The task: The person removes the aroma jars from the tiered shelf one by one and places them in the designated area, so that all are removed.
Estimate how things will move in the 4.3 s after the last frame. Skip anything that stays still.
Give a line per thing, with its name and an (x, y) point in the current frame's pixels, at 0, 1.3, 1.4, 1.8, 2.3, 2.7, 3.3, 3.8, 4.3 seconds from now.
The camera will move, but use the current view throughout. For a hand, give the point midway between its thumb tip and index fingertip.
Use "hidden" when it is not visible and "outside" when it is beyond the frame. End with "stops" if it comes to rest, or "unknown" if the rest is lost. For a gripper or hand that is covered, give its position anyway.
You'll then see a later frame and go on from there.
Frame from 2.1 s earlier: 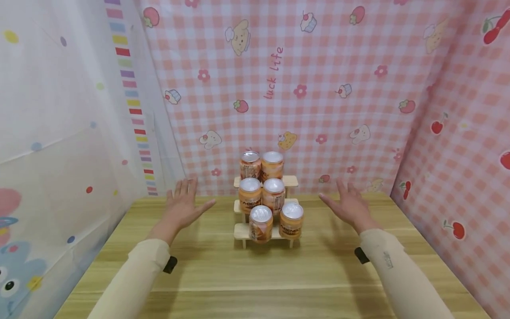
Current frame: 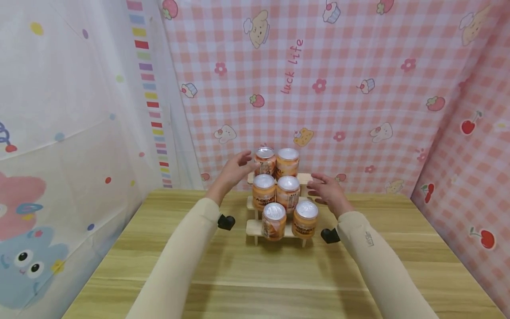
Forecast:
orange aroma jar with silver lid: (265, 161) (265, 161) (265, 162) (265, 161) (259, 156) (235, 155) (217, 182) (223, 219) (249, 245)
left hand: (254, 156) (262, 157) (262, 156) (263, 156) (256, 149) (236, 147) (218, 175) (224, 210) (248, 235)

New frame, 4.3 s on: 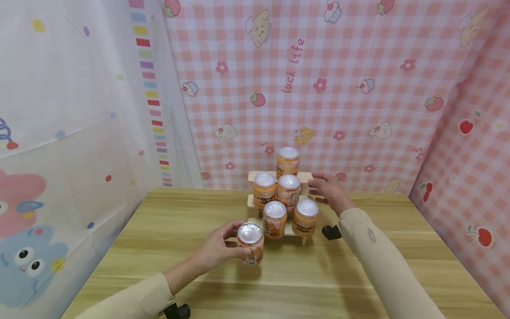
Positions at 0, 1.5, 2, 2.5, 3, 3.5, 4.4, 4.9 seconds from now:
orange aroma jar with silver lid: (250, 243) (285, 266) stops
left hand: (249, 234) (282, 255) (279, 252) (271, 241) (260, 211) (252, 184) (266, 153) (277, 151)

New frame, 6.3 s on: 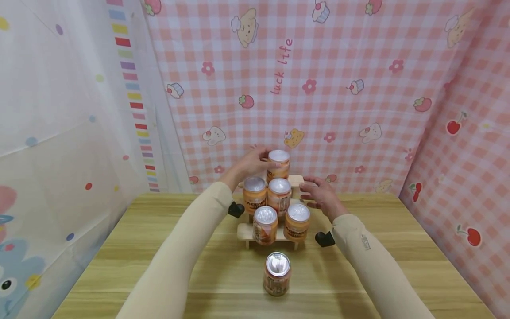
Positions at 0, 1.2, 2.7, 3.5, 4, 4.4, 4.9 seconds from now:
orange aroma jar with silver lid: (278, 164) (245, 155) (240, 261) (247, 276) stops
left hand: (278, 157) (244, 146) (240, 248) (246, 263) (244, 256) (235, 233) (232, 208)

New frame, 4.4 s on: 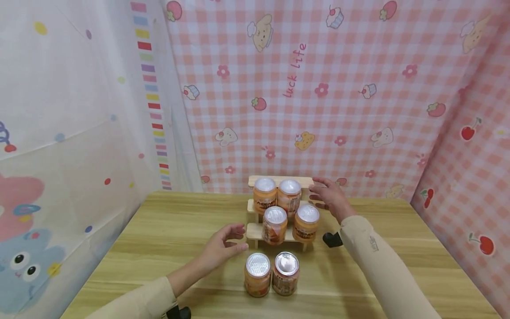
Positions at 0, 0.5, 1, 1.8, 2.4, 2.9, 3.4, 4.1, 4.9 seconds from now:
orange aroma jar with silver lid: (265, 194) (265, 194) (265, 194) (265, 194) (265, 194) (265, 194) (264, 194) (253, 187) (227, 199)
left hand: (246, 231) (243, 207) (247, 190) (260, 188) (262, 189) (262, 188) (263, 188) (252, 181) (227, 191)

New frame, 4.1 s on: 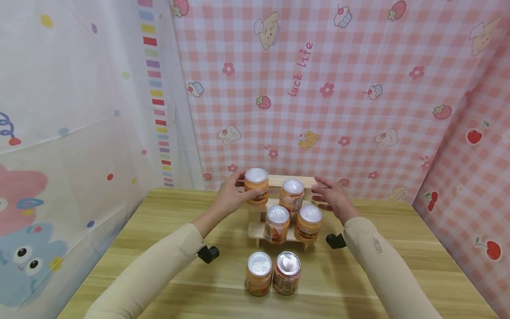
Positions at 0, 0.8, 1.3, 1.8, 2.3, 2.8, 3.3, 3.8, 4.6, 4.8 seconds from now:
orange aroma jar with silver lid: (257, 186) (230, 197) (223, 213) (222, 229) (223, 247) (226, 259) (229, 265) (229, 267) stops
left hand: (255, 180) (230, 189) (223, 204) (222, 222) (223, 238) (226, 248) (228, 254) (229, 257) (228, 250) (226, 238)

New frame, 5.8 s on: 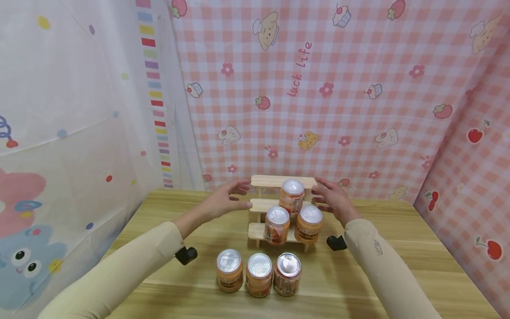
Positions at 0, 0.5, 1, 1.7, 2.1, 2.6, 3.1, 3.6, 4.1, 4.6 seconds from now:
orange aroma jar with silver lid: (292, 196) (292, 196) (292, 196) (292, 197) (292, 197) (291, 196) (287, 186) (273, 174) (247, 171) (217, 179)
left hand: (251, 191) (274, 182) (283, 185) (289, 188) (290, 188) (290, 189) (285, 179) (272, 166) (246, 163) (216, 170)

